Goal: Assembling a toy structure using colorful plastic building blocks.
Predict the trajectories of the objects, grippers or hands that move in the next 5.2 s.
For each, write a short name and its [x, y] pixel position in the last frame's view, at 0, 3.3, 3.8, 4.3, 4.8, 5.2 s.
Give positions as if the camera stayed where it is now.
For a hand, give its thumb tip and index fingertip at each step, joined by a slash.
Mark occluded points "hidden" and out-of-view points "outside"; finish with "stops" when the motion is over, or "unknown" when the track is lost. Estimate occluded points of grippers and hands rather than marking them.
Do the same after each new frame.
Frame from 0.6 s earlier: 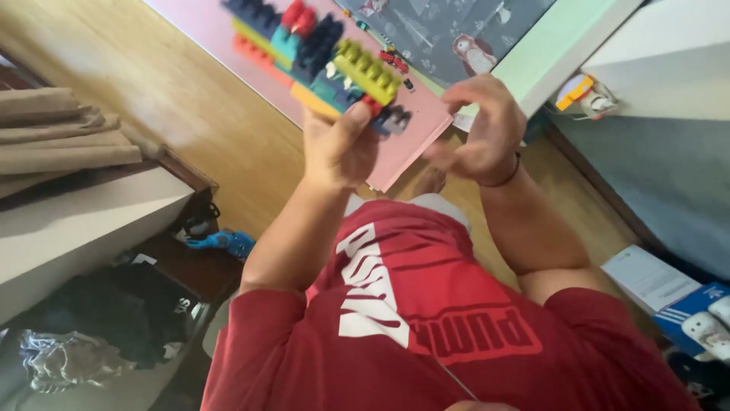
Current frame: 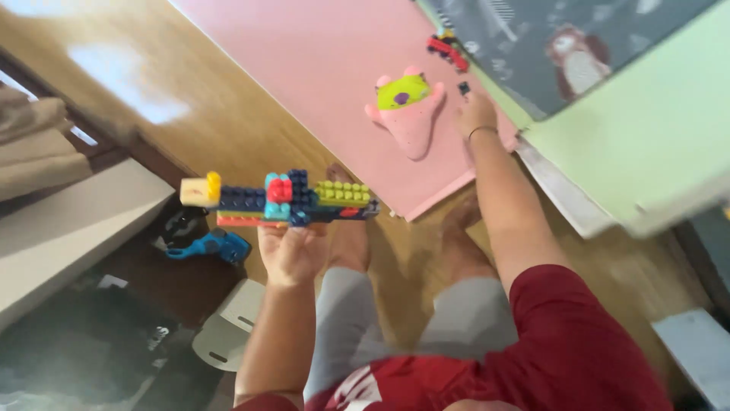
multicolored building block structure: [285, 201] [313, 185] [355, 310] outside outside outside
red wheeled block chassis: [448, 51] hidden [536, 268] [476, 403] outside outside
small green block: hidden hidden [471, 382] outside outside outside
left hand: [302, 225]/[283, 190] [309, 197]/[307, 171] [312, 330]/[343, 274] outside outside outside

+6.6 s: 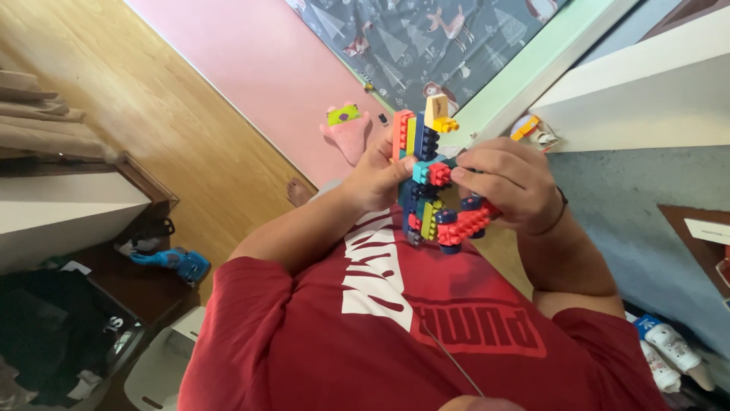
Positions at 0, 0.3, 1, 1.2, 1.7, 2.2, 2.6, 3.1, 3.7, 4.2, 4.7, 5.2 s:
multicolored building block structure: [422, 171] [425, 175] [406, 145] [403, 150] [409, 154] [409, 150] [390, 133] [384, 133] [387, 141] [400, 161] [405, 170] [410, 173]
red wheeled block chassis: [465, 223] [467, 225] [578, 143] [576, 154] [551, 158] [556, 148] [534, 119] [517, 132] [500, 166] [513, 157] [450, 198] [458, 209]
small dark teal block: [451, 163] [452, 166] [449, 132] [432, 124] [426, 122] [426, 118] [422, 119] [417, 121] [412, 122] [426, 150] hidden hidden
small green block: hidden hidden [491, 171] [483, 169] [474, 162] [469, 152] [478, 146] [455, 175] hidden hidden hidden hidden
small yellow block: hidden hidden hidden hidden hidden hidden hidden [473, 164] [458, 198] hidden hidden hidden
left hand: [412, 162]/[426, 127] [414, 166]/[429, 132] [412, 178]/[389, 135] [417, 180]/[381, 148] [425, 177]/[383, 152] [423, 172]/[382, 150] [409, 157]/[369, 141] [401, 157]/[363, 139] [391, 159]/[375, 115] [380, 164]/[408, 129] [393, 162]/[417, 142] [400, 167]/[429, 144]
right hand: [458, 184]/[458, 171] [457, 192]/[461, 177] [502, 186]/[509, 164] [485, 186]/[499, 165] [468, 178]/[484, 154] [481, 167]/[484, 143] [506, 147]/[488, 131] [509, 157]/[485, 162] [477, 208]/[472, 199] [460, 167]/[464, 140] [431, 175]/[431, 155] [442, 175]/[435, 160]

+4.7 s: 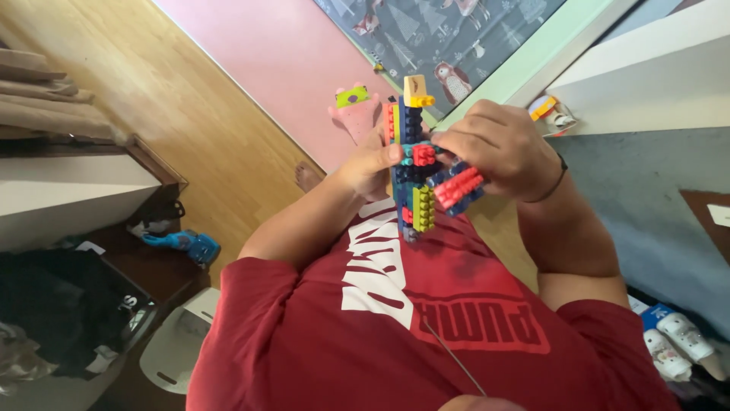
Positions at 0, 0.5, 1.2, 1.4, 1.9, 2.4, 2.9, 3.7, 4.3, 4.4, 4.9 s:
multicolored building block structure: [412, 158] [417, 161] [425, 161] [428, 167] [430, 163] [430, 167] [432, 165] [434, 154] [436, 148] stops
red wheeled block chassis: [459, 187] [466, 198] [481, 191] [473, 221] [475, 209] [477, 219] [488, 201] [507, 186] [522, 166] [538, 166] [538, 167]
small dark teal block: hidden hidden hidden hidden hidden hidden [464, 161] [465, 151] [469, 138] [477, 140] [473, 145]
left hand: [398, 150]/[424, 127] [406, 154]/[437, 129] [415, 158]/[440, 136] [420, 164]/[446, 136] [422, 161]/[447, 136] [422, 163]/[450, 133] [424, 163]/[450, 132] [430, 147]/[449, 120] [432, 137]/[453, 118] stops
right hand: [439, 163]/[438, 142] [451, 163]/[443, 147] [453, 168]/[455, 149] [471, 167]/[458, 154] [464, 163]/[462, 153] [470, 168]/[465, 156] [468, 168]/[470, 155] [469, 155]/[476, 144] [470, 138]/[480, 131] [477, 134]/[488, 132] [472, 147]/[483, 141]

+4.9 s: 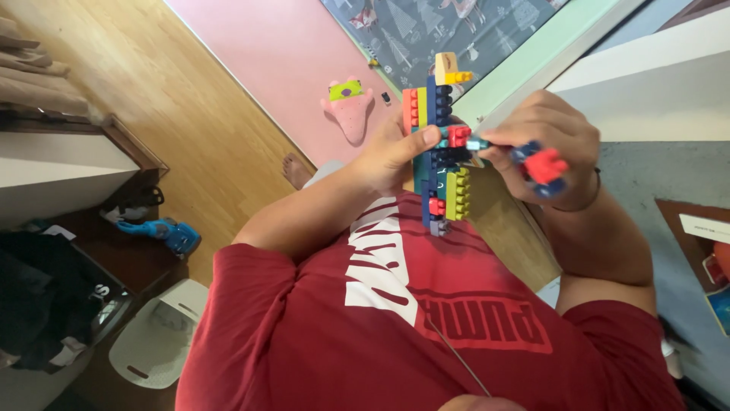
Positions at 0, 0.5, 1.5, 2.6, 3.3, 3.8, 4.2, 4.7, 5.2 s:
multicolored building block structure: [438, 144] [434, 138] [403, 98] [400, 123] [411, 145] [413, 156] stops
red wheeled block chassis: [542, 168] [519, 183] [563, 84] [494, 206] [527, 151] [505, 164] [502, 174] [501, 176] [503, 184]
small dark teal block: [477, 144] [464, 170] [413, 80] [408, 157] [405, 177] [406, 197] [408, 199] [412, 203] [413, 208]
small green block: hidden hidden hidden [462, 217] [452, 160] [435, 158] [433, 163] [434, 167] [435, 171]
small yellow block: hidden hidden hidden hidden [471, 157] [461, 159] [452, 162] [453, 165] hidden
left hand: [434, 132]/[454, 114] [426, 122]/[444, 101] [374, 82]/[419, 76] [357, 109]/[405, 67] [399, 141]/[420, 90] [410, 167]/[416, 82] [412, 171]/[409, 81] [420, 180]/[422, 84] [411, 190]/[411, 80]
right hand: [476, 145]/[487, 140] [477, 172]/[480, 161] [526, 120]/[518, 128] [467, 230]/[476, 216] [460, 171]/[482, 163] [437, 169]/[464, 165] [433, 179]/[461, 171] [431, 185]/[458, 174] [437, 185]/[468, 180]

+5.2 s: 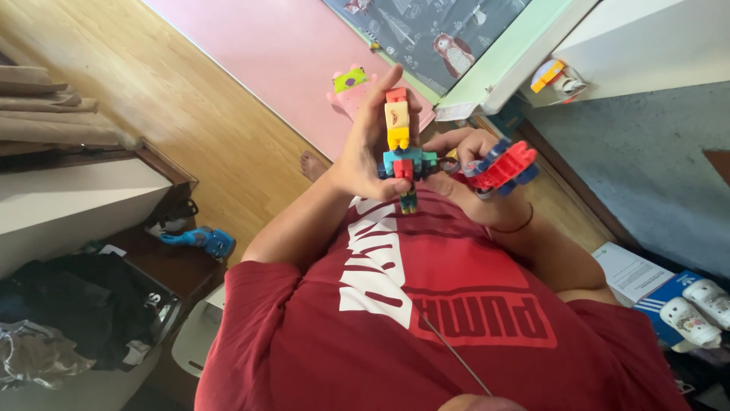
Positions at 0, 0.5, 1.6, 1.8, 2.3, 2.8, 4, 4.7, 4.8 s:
multicolored building block structure: [401, 153] [398, 155] [407, 151] [408, 150] [394, 130] [415, 132] [436, 138] stops
red wheeled block chassis: [502, 168] [508, 161] [481, 173] [484, 170] [514, 119] [534, 116] [519, 128] [525, 135] [524, 135]
small dark teal block: [408, 202] [401, 204] [406, 201] [410, 198] [393, 172] [415, 164] [439, 172] [443, 177] [443, 177]
small yellow block: hidden hidden hidden hidden [457, 146] [462, 123] [397, 115] hidden hidden
left hand: [404, 184]/[394, 68] [397, 185]/[393, 64] [414, 180]/[399, 70] [413, 178]/[399, 66] [388, 138]/[398, 69] [413, 128]/[398, 73] [389, 122]/[405, 107] [413, 158]/[427, 132] [411, 159]/[428, 133]
right hand: [433, 175]/[464, 168] [435, 172]/[464, 161] [419, 181]/[454, 176] [421, 179]/[454, 170] [459, 157]/[473, 148] [459, 138]/[481, 125] [447, 151]/[476, 146] [453, 152]/[482, 148] [452, 153]/[481, 149]

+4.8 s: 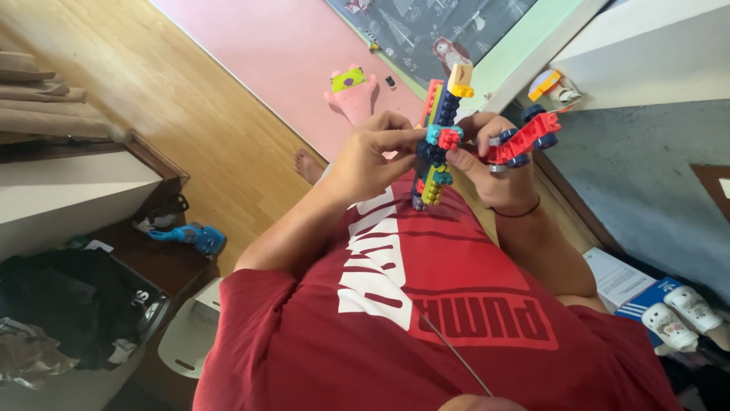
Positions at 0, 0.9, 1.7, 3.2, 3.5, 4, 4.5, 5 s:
multicolored building block structure: [440, 137] [442, 130] [433, 124] [373, 90] [381, 93] [382, 97] [387, 101] [368, 90]
red wheeled block chassis: [524, 137] [507, 177] [518, 111] [451, 124] [439, 118] [437, 116] [441, 118] [420, 113]
small dark teal block: [443, 177] [434, 177] [434, 168] [370, 113] [386, 119] [390, 121] [400, 130] [376, 98]
left hand: [411, 158]/[429, 133] [423, 161]/[427, 128] [419, 151]/[413, 123] [359, 93]/[399, 57] [368, 103]/[406, 61] [374, 107]/[380, 56] [383, 117]/[383, 65] [355, 87]/[388, 69]
right hand: [451, 153]/[481, 150] [444, 158]/[481, 154] [445, 148]/[476, 138] [443, 138]/[455, 112] [428, 137]/[444, 104] [433, 144]/[444, 98] [448, 128]/[445, 105] [430, 131]/[456, 91]

